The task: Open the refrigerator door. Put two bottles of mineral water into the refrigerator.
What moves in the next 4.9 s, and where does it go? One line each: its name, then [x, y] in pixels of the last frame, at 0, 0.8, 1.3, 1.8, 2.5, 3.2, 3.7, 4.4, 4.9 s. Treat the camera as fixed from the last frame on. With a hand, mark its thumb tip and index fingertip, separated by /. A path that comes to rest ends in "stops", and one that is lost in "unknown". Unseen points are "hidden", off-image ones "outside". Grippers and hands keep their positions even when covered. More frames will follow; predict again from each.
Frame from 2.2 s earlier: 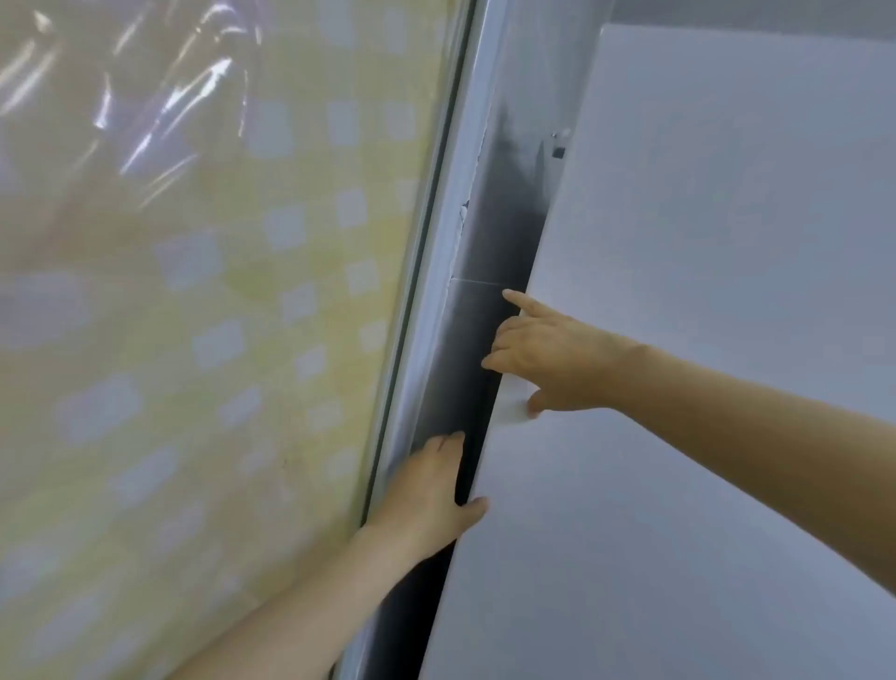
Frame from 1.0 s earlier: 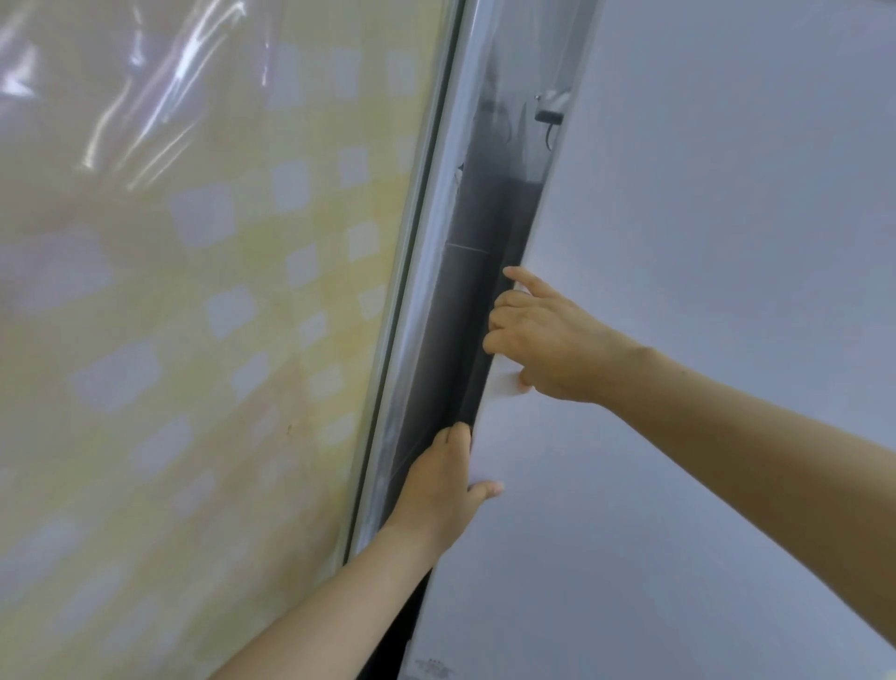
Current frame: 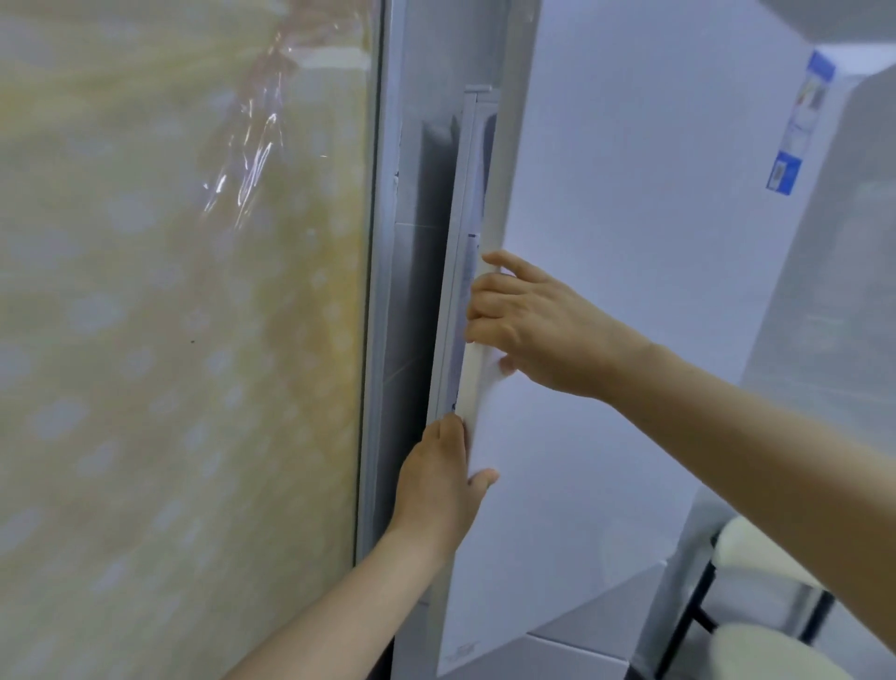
white refrigerator door: [623, 308] [704, 399] outside outside outside outside outside outside hidden
left hand: [498, 457]/[467, 443] [681, 657]/[659, 621] outside/[794, 638] outside outside outside [659, 578]/[656, 495] [405, 546]/[390, 480] outside
right hand: [509, 339]/[483, 337] [749, 483]/[714, 444] outside outside outside outside [740, 610]/[729, 536] [455, 524]/[440, 474] outside

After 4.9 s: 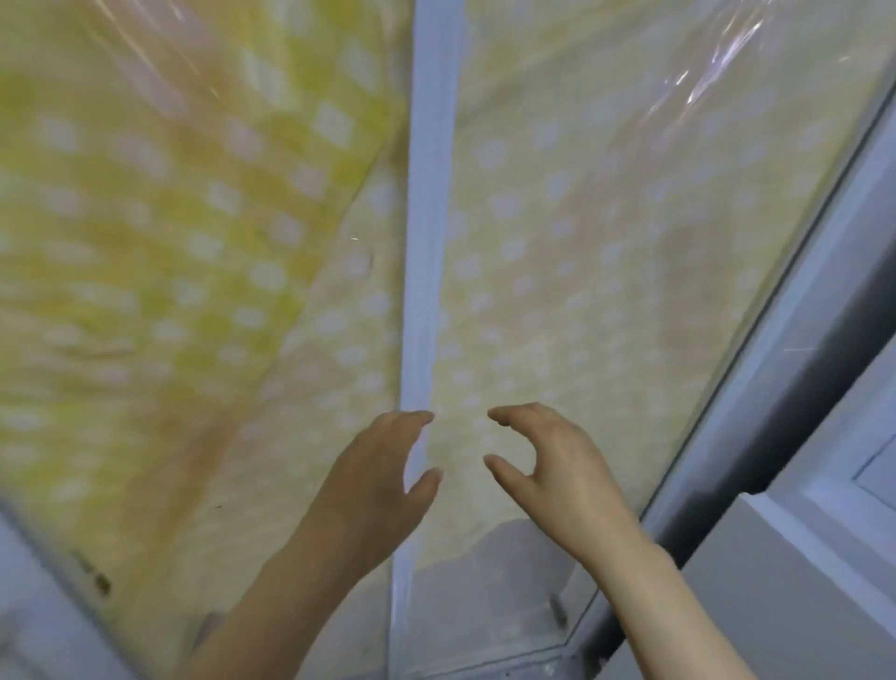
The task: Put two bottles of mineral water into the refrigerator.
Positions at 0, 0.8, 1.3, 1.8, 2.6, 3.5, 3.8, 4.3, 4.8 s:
left hand: [438, 466]/[433, 411] outside outside outside unknown
right hand: [486, 458]/[487, 412] [19, 581]/[13, 518] outside outside outside outside outside outside outside

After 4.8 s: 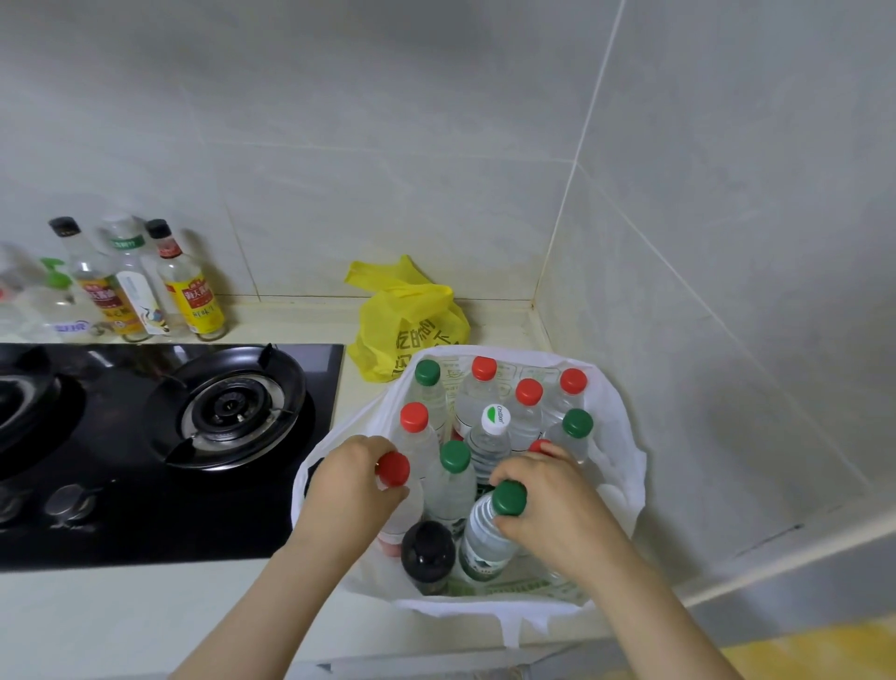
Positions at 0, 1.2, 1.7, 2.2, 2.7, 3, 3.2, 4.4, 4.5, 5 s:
small red-capped water bottle: [399, 516] [20, 443] outside hidden hidden hidden hidden hidden hidden hidden
small green-capped water bottle: [489, 536] [257, 384] outside hidden hidden hidden hidden hidden hidden hidden
left hand: [406, 484]/[399, 465] [41, 292]/[16, 217] outside unknown
right hand: [494, 505]/[485, 481] [253, 257]/[271, 174] outside unknown

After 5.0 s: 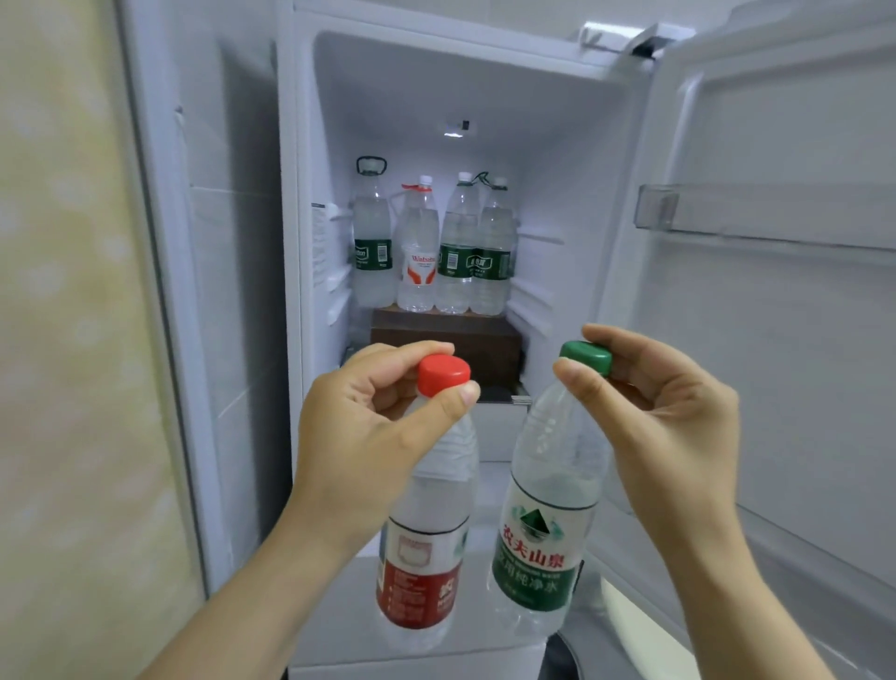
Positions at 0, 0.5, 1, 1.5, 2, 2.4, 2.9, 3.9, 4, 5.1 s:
small red-capped water bottle: [427, 508] [451, 369] [432, 322] [415, 282] [428, 257] [432, 251] [438, 263] [439, 267] [439, 267] [470, 267]
small green-capped water bottle: [552, 494] [515, 326] [467, 281] [433, 249] [445, 230] [455, 225] [463, 240] [474, 247] stops
left hand: [476, 390]/[466, 349] [469, 297]/[462, 273] [447, 266]/[440, 248] [433, 235]/[427, 218] [442, 210]/[435, 197] [445, 207]/[438, 196] [449, 223]/[443, 212] [452, 227]/[446, 217] [453, 226]/[447, 216] [479, 228]/[471, 218]
right hand: [564, 366]/[584, 325] [516, 286]/[530, 264] [483, 258]/[496, 240] [466, 237]/[478, 223] [473, 218]/[485, 206] [477, 212]/[489, 201] [480, 227]/[491, 218] [495, 232]/[503, 220] stops

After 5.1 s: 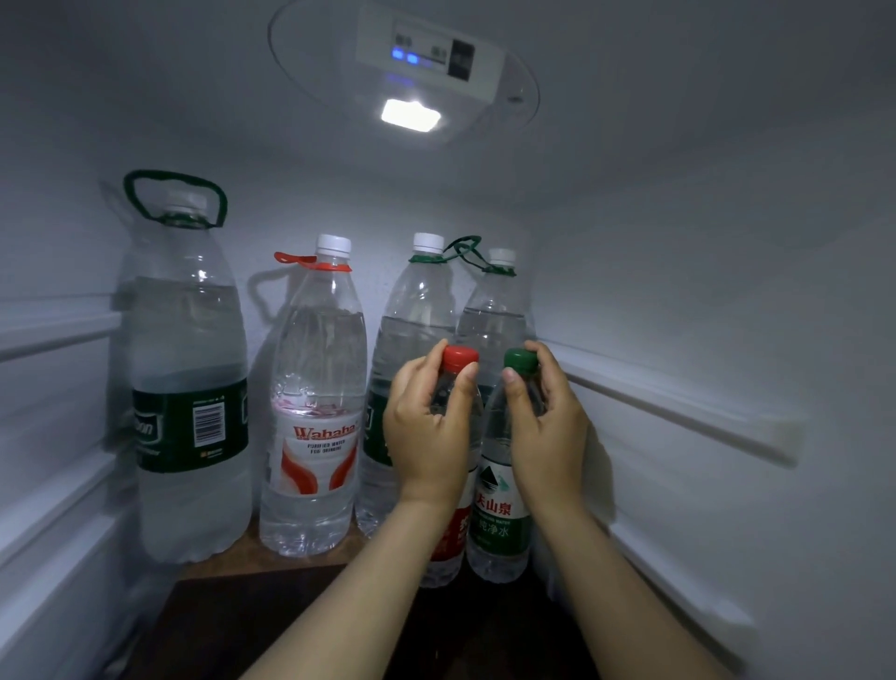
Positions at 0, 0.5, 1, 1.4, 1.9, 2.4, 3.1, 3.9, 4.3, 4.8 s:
small green-capped water bottle: [503, 474] [509, 474] outside outside outside outside outside hidden hidden hidden
left hand: [472, 366]/[448, 337] [468, 370]/[447, 337] [496, 362]/[462, 290] [845, 412]/[793, 239] unknown
right hand: [507, 372]/[523, 339] [512, 372]/[532, 335] [598, 370]/[618, 317] outside unknown

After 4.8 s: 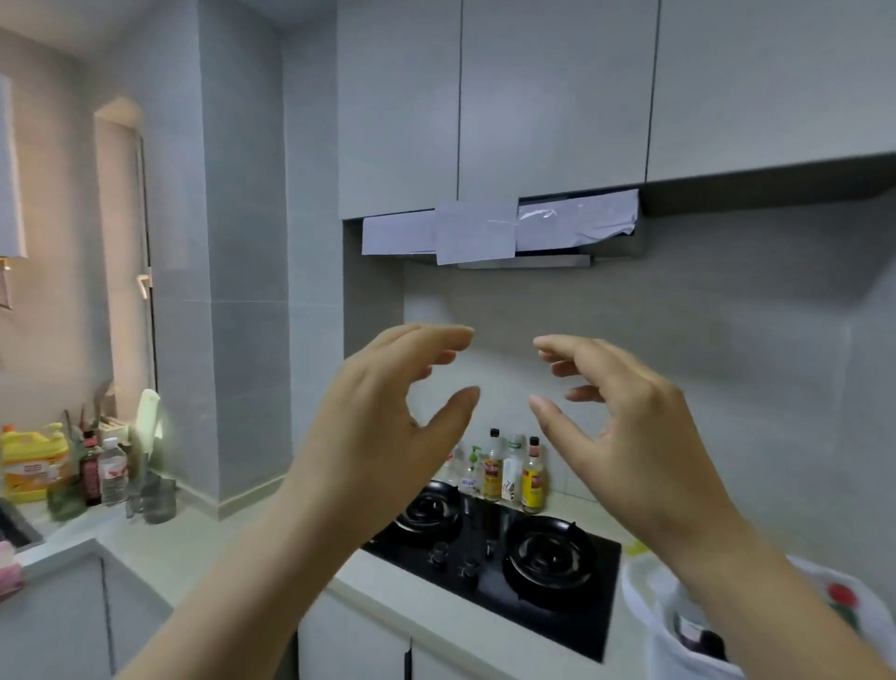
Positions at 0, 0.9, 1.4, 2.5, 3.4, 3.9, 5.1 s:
small red-capped water bottle: hidden [694, 607] [694, 607] [694, 607] [695, 604] [683, 582] [628, 412]
small green-capped water bottle: hidden [727, 627] [727, 627] [727, 627] [720, 617] [722, 597] [671, 403]
left hand: [478, 394]/[478, 336] [665, 425]/[670, 392] [711, 486]/[715, 461] [686, 561]/[689, 544] [709, 581]/[705, 574] [692, 560]/[691, 544] [638, 372]/[637, 363]
right hand: [534, 404]/[531, 340] [723, 434]/[725, 394] [774, 499]/[777, 469] [726, 586]/[731, 567] [714, 603]/[718, 588] [719, 579]/[721, 567] [672, 362]/[670, 361]

